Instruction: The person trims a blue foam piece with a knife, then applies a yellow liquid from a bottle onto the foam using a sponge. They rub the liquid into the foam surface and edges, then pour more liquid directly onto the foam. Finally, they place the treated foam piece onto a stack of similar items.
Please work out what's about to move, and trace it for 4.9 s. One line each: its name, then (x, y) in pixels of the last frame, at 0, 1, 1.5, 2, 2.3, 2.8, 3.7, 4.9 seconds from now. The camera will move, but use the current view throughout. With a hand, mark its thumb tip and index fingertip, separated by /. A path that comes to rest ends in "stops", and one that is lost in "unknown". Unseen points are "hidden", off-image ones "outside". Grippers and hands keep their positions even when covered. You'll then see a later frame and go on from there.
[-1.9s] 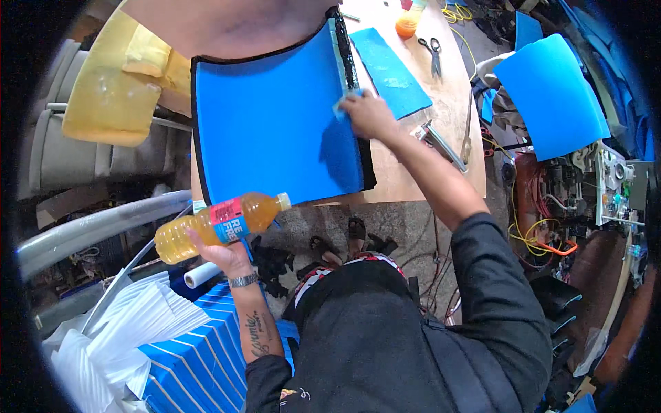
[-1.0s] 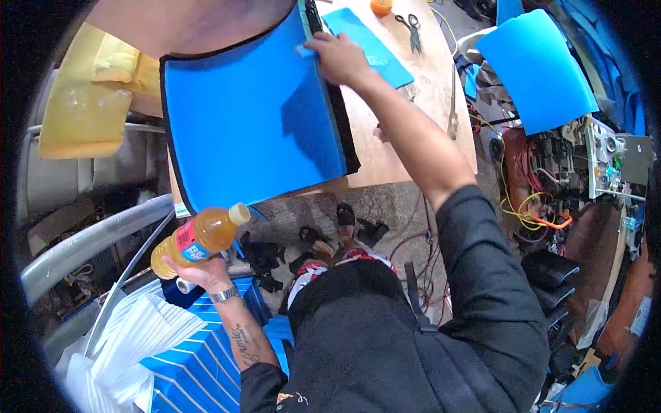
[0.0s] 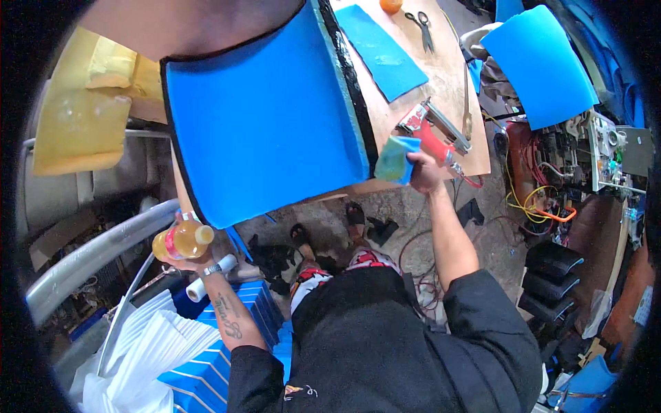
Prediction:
plastic bottle of yellow liquid with pink and blue label: (181, 242) (198, 270) (178, 300) (262, 335) (283, 354) (252, 327) (219, 242) (195, 214)
small folded blue foam applicator pad: (397, 160) (399, 246) (351, 295) (321, 321) (322, 323) (296, 320) (376, 259) (364, 255)
left hand: (163, 261)/(174, 222) (173, 275)/(196, 251) (150, 320)/(159, 264) (223, 362)/(258, 321) (257, 383)/(300, 355) (236, 358)/(254, 315) (184, 241)/(216, 224) (156, 213)/(187, 192)
right hand: (411, 157)/(397, 151) (410, 246)/(401, 233) (358, 301)/(360, 282) (333, 326)/(329, 307) (330, 330)/(329, 311) (305, 330)/(305, 308) (363, 273)/(375, 262) (352, 263)/(365, 255)

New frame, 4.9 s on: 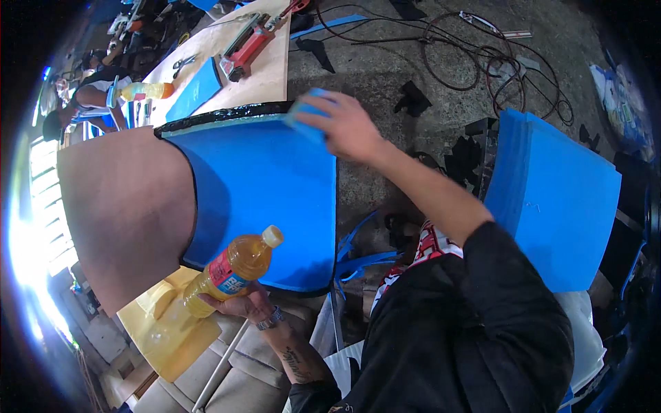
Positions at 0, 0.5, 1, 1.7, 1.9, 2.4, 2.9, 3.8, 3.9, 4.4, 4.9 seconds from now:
plastic bottle of yellow liquid with pink and blue label: (229, 272) (227, 278) (206, 235) (221, 224) (232, 235) (241, 234) (209, 248) (210, 251) (210, 251) (218, 257) (237, 263)
small folded blue foam applicator pad: (307, 115) (359, 106) (344, 130) (341, 224) (336, 238) (334, 267) (341, 213) (340, 141) (339, 216) (335, 257) (340, 288)
left hand: (199, 296)/(209, 267) (198, 302)/(208, 273) (173, 256)/(192, 223) (173, 245)/(183, 185) (186, 255)/(193, 191) (226, 243)/(216, 199) (178, 265)/(185, 237) unknown
right hand: (327, 131)/(300, 115) (364, 115)/(360, 96) (349, 143)/(346, 124) (347, 230)/(345, 206) (344, 244)/(339, 220) (339, 273)/(333, 252) (345, 219)/(337, 206) (342, 153)/(336, 138) (344, 224)/(338, 211) (341, 264)/(334, 251) (343, 294)/(342, 277)

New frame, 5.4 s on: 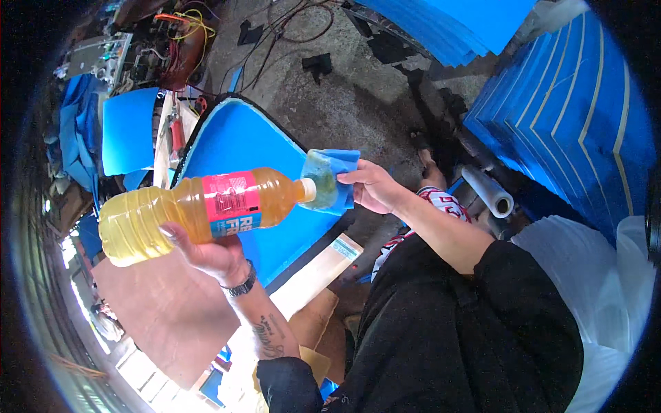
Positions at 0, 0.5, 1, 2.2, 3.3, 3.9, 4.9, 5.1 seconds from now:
plastic bottle of yellow liquid with pink and blue label: (202, 210) (216, 214) (236, 252) (260, 267) (263, 266) (283, 286) (191, 339) (193, 346)
small folded blue foam applicator pad: (329, 181) (322, 197) (355, 166) (342, 192) (335, 251) (354, 159) (251, 245) (245, 258)
left hand: (159, 228)/(168, 192) (167, 228)/(178, 197) (206, 277)/(211, 248) (236, 293)/(241, 264) (241, 293)/(244, 264) (275, 316)/(267, 281) (188, 364)/(180, 343) (184, 367)/(178, 349)
right hand: (340, 175)/(324, 163) (332, 194)/(315, 182) (362, 171)/(343, 155) (350, 196)/(336, 186) (346, 261)/(333, 242) (350, 152)/(343, 150) (240, 238)/(239, 236) (235, 250)/(233, 252)

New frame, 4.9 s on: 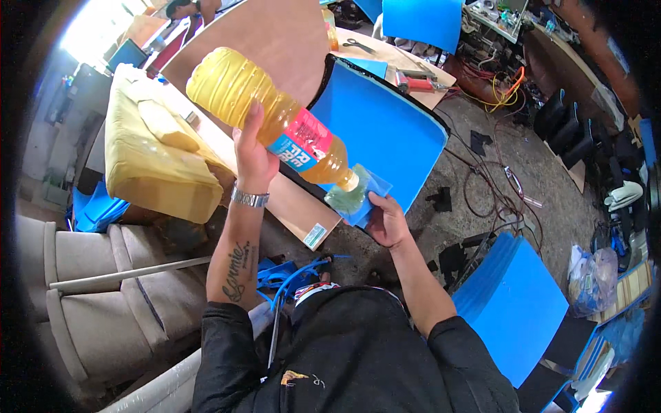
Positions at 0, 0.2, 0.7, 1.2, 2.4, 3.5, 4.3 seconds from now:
plastic bottle of yellow liquid with pink and blue label: (275, 119) (268, 121) (240, 151) (259, 253) (243, 264) (230, 139) (232, 125)
small folded blue foam applicator pad: (358, 195) (349, 190) (333, 202) (270, 145) (277, 162) (332, 203) (313, 205)
left hand: (243, 108)/(264, 95) (240, 102)/(259, 92) (226, 147)/(230, 136) (232, 261)/(247, 247) (220, 274)/(234, 257) (208, 130)/(219, 115) (215, 111)/(224, 94)
right hand: (370, 193)/(362, 181) (363, 188)/(351, 175) (341, 199)/(334, 190) (284, 148)/(266, 137) (292, 158)/(274, 159) (342, 201)/(336, 188) (326, 202)/(324, 196)

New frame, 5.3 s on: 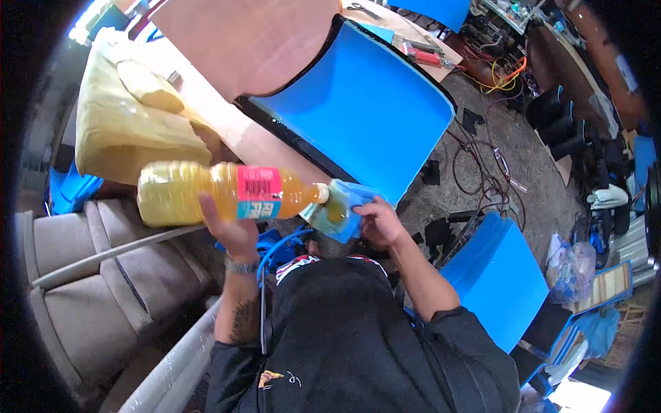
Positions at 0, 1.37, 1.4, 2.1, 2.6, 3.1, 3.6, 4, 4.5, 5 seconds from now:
plastic bottle of yellow liquid with pink and blue label: (229, 193) (240, 236) (240, 236) (254, 218) (301, 148) (326, 127) (325, 130) (303, 130) (252, 194) (244, 192)
small folded blue foam applicator pad: (339, 211) (341, 174) (333, 167) (402, 221) (372, 214) (366, 211) (367, 210) (360, 212) (382, 228) (395, 204)
left hand: (194, 198)/(210, 169) (201, 247)/(220, 225) (200, 246)/(220, 224) (210, 221)/(234, 204) (263, 127)/(287, 110) (312, 101)/(321, 87) (308, 93)/(322, 79) (288, 99)/(294, 84) (217, 186)/(241, 167) (206, 183)/(230, 169)
right hand: (354, 207)/(345, 190) (363, 186)/(343, 175) (352, 176)/(330, 163) (410, 238)/(395, 223) (384, 213)/(378, 202) (378, 212)/(369, 198) (380, 213)/(372, 200) (373, 213)/(366, 202) (383, 240)/(383, 219) (397, 222)/(390, 204)

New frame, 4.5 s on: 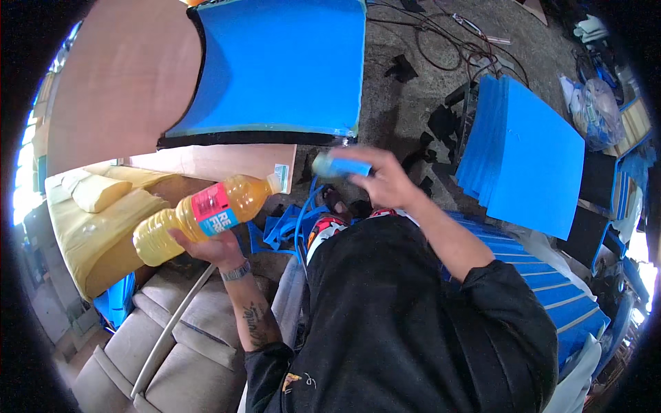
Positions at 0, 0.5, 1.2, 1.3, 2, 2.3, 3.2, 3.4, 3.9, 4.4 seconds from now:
plastic bottle of yellow liquid with pink and blue label: (203, 215) (206, 213) (208, 207) (208, 211) (207, 230) (217, 221) (251, 117) (264, 98) (311, 77) (409, 79)
small folded blue foam applicator pad: (341, 166) (352, 128) (359, 137) (332, 133) (158, 141) (231, 127) (434, 28) outside outside outside
left hand: (170, 233)/(181, 201) (171, 231)/(184, 203) (174, 223)/(187, 196) (179, 225)/(191, 198) (188, 246)/(201, 215) (191, 239)/(205, 207) (205, 151)/(222, 117) (223, 124)/(235, 101) (295, 94)/(283, 94) (405, 65)/(405, 98)
right hand: (352, 177)/(333, 157) (367, 145)/(345, 131) (356, 132)/(356, 136) (333, 128)/(336, 129) (167, 144)/(164, 140) (253, 125)/(223, 137) (438, 32)/(432, 31) outside outside outside

